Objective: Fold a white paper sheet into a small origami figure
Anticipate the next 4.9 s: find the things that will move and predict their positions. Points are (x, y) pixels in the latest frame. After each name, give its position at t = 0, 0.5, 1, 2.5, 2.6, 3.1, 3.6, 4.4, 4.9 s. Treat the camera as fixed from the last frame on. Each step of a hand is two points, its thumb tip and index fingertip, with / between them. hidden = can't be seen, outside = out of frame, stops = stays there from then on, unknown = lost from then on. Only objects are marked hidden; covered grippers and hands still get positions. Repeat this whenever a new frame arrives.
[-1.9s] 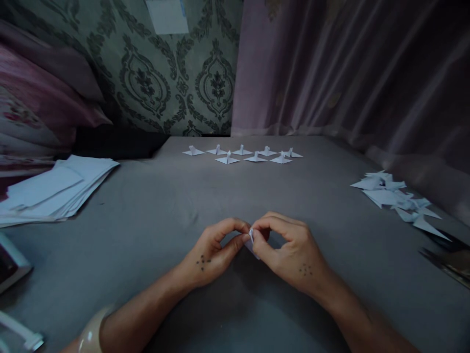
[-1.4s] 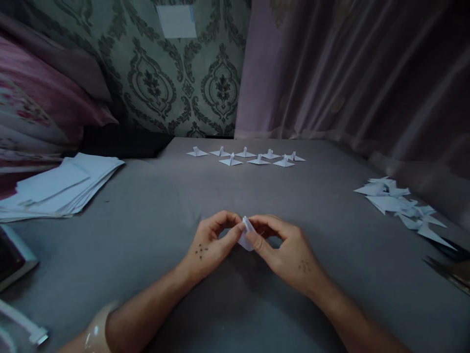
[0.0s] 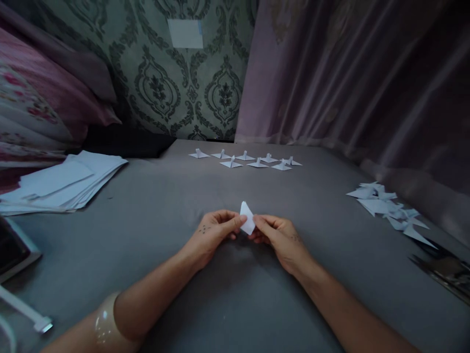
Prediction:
folded white paper origami piece: (248, 219) (245, 217) (240, 224) (249, 211) (249, 212) (253, 215) (250, 217) (243, 229) (238, 229)
left hand: (248, 217)/(245, 222) (245, 213)/(243, 227) (246, 217)/(232, 234) (241, 218)/(244, 213) (240, 219)/(244, 211) (237, 222)/(247, 217) (237, 220)/(247, 219) (246, 218)/(244, 213) (248, 224)/(242, 235)
right hand: (252, 215)/(247, 225) (250, 220)/(248, 226) (244, 224)/(247, 239) (259, 220)/(266, 205) (261, 221)/(258, 212) (260, 222)/(257, 215) (258, 222)/(254, 221) (250, 228)/(255, 222) (242, 228)/(245, 250)

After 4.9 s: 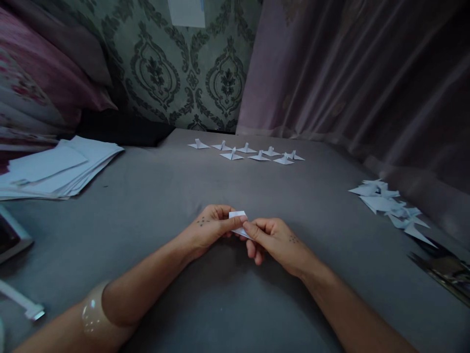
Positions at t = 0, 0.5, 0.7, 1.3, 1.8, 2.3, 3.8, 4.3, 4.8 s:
folded white paper origami piece: (239, 223) (239, 220) (244, 216) (245, 207) (247, 207) (247, 208) (245, 219) (249, 214) (250, 210)
left hand: (248, 218)/(242, 228) (244, 210)/(240, 225) (245, 216)/(243, 221) (251, 216)/(245, 224) (247, 212)/(251, 207) (249, 218)/(254, 202) (246, 211)/(247, 232) (252, 215)/(259, 216) (250, 211)/(244, 211)
right hand: (243, 221)/(244, 243) (246, 224)/(248, 239) (255, 212)/(255, 221) (251, 213)/(248, 211) (257, 210)/(250, 215) (252, 214)/(248, 213) (246, 219)/(246, 212) (248, 216)/(248, 209) (253, 211)/(253, 210)

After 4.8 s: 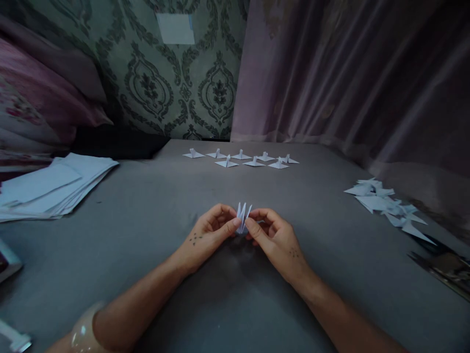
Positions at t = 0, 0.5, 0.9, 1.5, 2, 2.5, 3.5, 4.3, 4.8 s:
left hand: (242, 220)/(238, 220) (239, 216)/(238, 220) (242, 223)/(238, 220) (239, 218)/(236, 220) (241, 220)/(239, 219) (230, 215)/(235, 216) (235, 226)/(238, 221) (232, 216)/(232, 221) (231, 215)/(230, 220)

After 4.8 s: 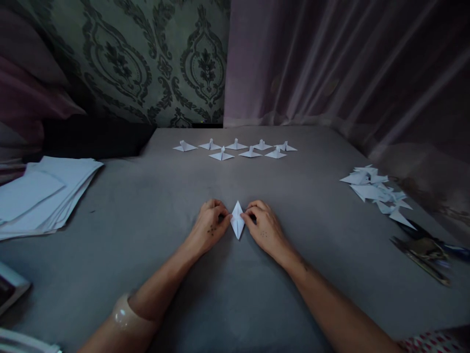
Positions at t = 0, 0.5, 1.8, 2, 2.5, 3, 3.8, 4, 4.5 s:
left hand: (229, 215)/(229, 220) (234, 225)/(240, 224) (236, 222)/(235, 223) (239, 220)/(240, 216) (236, 217)/(236, 206) (228, 225)/(238, 219) stops
right hand: (243, 214)/(243, 218) (242, 214)/(244, 218) (254, 227)/(240, 222) (248, 223)/(237, 218) (244, 217)/(239, 217) (249, 223)/(236, 218) (245, 226)/(237, 218) stops

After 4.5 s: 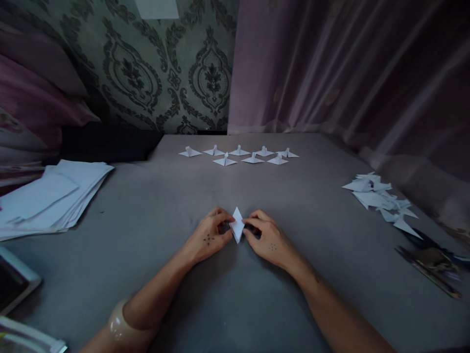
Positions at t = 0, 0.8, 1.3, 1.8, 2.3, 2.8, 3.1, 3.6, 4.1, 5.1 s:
folded white paper origami piece: (237, 225) (237, 226) (238, 225) (238, 225) (238, 225) (238, 227) (242, 217) (246, 223) (246, 234) (243, 230)
left hand: (231, 231)/(237, 224) (231, 219)/(233, 224) (231, 219)/(232, 224) (234, 223)/(241, 222) (224, 228)/(235, 228) (233, 226)/(233, 225) (237, 226)/(238, 221) (240, 229)/(236, 220) (246, 236)/(242, 224) (248, 228)/(248, 225)
right hand: (246, 230)/(239, 223) (245, 219)/(242, 224) (244, 219)/(243, 224) (243, 222)/(239, 221) (257, 231)/(243, 228) (248, 227)/(244, 227) (251, 221)/(247, 220) (253, 227)/(251, 226) (250, 236)/(245, 234) (246, 228)/(242, 226)

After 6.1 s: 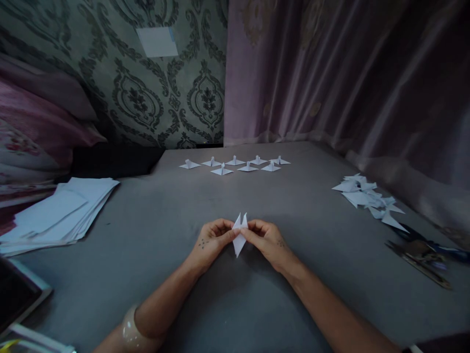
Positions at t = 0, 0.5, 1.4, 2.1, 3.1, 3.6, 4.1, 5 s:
folded white paper origami piece: (239, 234) (236, 233) (235, 219) (232, 221) (244, 225) (239, 230) stops
left hand: (243, 229)/(239, 231) (240, 226)/(238, 228) (238, 221)/(238, 219) (234, 217)/(235, 219) (248, 235)/(244, 233) (231, 226)/(236, 222) (230, 238)/(240, 231) (235, 230)/(238, 232)
right hand: (241, 229)/(238, 230) (238, 231)/(236, 232) (244, 227)/(241, 232) (239, 234)/(239, 240) (248, 221)/(247, 226) (242, 225)/(245, 223) (250, 234)/(239, 229) (249, 231)/(243, 232)

